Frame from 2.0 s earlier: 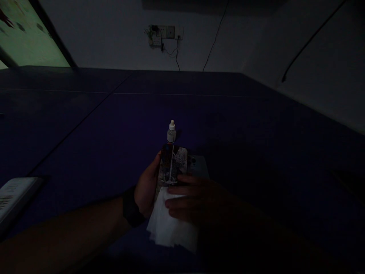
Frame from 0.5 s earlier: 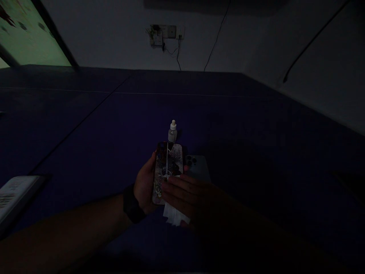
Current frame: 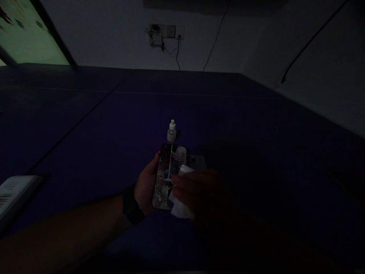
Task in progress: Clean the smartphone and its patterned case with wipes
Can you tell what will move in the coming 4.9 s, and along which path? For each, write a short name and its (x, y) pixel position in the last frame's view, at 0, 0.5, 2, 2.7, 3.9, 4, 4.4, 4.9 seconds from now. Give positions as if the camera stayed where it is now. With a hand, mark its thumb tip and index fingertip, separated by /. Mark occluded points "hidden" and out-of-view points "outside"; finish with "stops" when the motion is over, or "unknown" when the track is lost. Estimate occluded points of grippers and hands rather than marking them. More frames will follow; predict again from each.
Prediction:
white wipe: (184, 192) (168, 203) (161, 208) (169, 201) (178, 180) (181, 188) (181, 186) (179, 192)
left hand: (162, 153)/(184, 166) (163, 153)/(187, 162) (165, 154)/(186, 164) (165, 155)/(184, 163) (158, 154)/(177, 157) (158, 153)/(180, 159) (157, 153)/(179, 157) (156, 150)/(180, 160)
right hand: (184, 214)/(167, 197) (168, 223)/(152, 202) (169, 223)/(152, 203) (173, 217)/(158, 199) (182, 200)/(168, 187) (183, 206)/(168, 194) (187, 207)/(173, 194) (182, 211)/(166, 197)

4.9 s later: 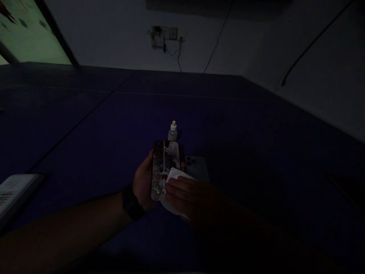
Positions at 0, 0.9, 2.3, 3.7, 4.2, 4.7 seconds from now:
patterned phone case: (167, 170) (167, 170) (170, 172) (171, 174) (162, 174) (160, 176)
white wipe: (179, 193) (167, 189) (159, 195) (215, 144) (210, 146) (210, 146)
left hand: (157, 151)/(181, 161) (158, 151)/(183, 158) (162, 155)/(181, 165) (170, 187)/(199, 177) (159, 187)/(178, 190) (155, 194)/(182, 188)
right hand: (182, 211)/(167, 197) (173, 215)/(161, 193) (166, 212)/(153, 194) (223, 146)/(210, 154) (217, 148)/(203, 150) (218, 147)/(204, 149)

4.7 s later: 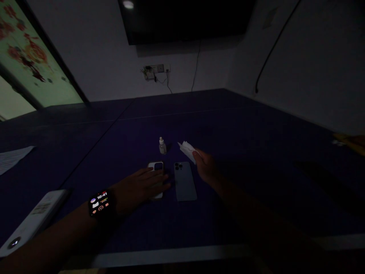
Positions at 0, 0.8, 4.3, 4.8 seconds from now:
blue-gray smartphone: (185, 181) (186, 179) (172, 189) (172, 188)
white wipe: (188, 151) (192, 149) (162, 179) (167, 166)
left hand: (150, 192)/(170, 186) (200, 181)/(182, 176) (163, 172)/(173, 169) unknown
right hand: (192, 151)/(185, 155) (194, 149)/(189, 154) (168, 212)/(160, 178) (169, 192)/(164, 169)

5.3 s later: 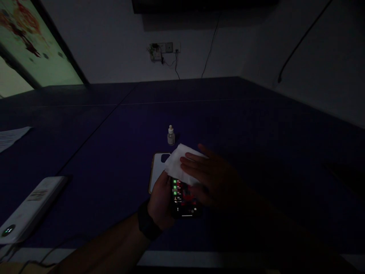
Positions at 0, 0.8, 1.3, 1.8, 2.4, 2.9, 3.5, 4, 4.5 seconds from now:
blue-gray smartphone: (185, 184) (182, 181) (181, 179) (180, 180) (179, 179) (179, 179) (177, 178) (181, 181) (185, 182)
white wipe: (184, 164) (182, 167) (185, 160) (180, 171) (183, 165) (182, 169) (180, 167) (168, 177) (180, 173)
left hand: (178, 163)/(192, 162) (170, 159)/(187, 157) (168, 159)/(183, 158) (169, 160)/(182, 161) (167, 160)/(182, 159) (166, 160)/(182, 162) (164, 160)/(182, 158) (168, 165)/(182, 163) (174, 166)/(183, 167)
right hand: (186, 187)/(176, 169) (189, 184)/(178, 168) (189, 183)/(177, 168) (186, 191)/(174, 177) (187, 187)/(175, 174) (186, 193)/(174, 178) (186, 189)/(176, 173) (175, 228)/(166, 178) (181, 215)/(170, 178)

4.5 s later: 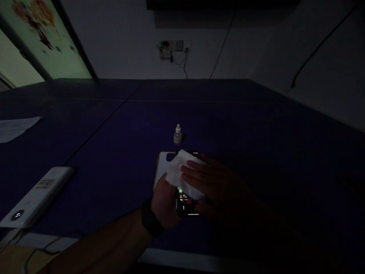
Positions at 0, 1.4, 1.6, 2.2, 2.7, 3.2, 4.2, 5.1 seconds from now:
blue-gray smartphone: (190, 183) (178, 175) stops
white wipe: (186, 174) (174, 193) (179, 192) (186, 178) (178, 191) (187, 183) (184, 181) (178, 204)
left hand: (180, 167)/(189, 169) (167, 160)/(187, 160) (165, 158)/(188, 163) (163, 158)/(183, 162) (164, 157)/(185, 161) (162, 156)/(184, 160) (163, 156)/(184, 159) (167, 157)/(191, 170)
right hand: (185, 216)/(175, 179) (183, 232)/(170, 197) (184, 231)/(172, 199) (184, 210)/(175, 187) (187, 225)/(175, 192) (189, 217)/(178, 195) (187, 217)/(176, 190) (186, 212)/(174, 209)

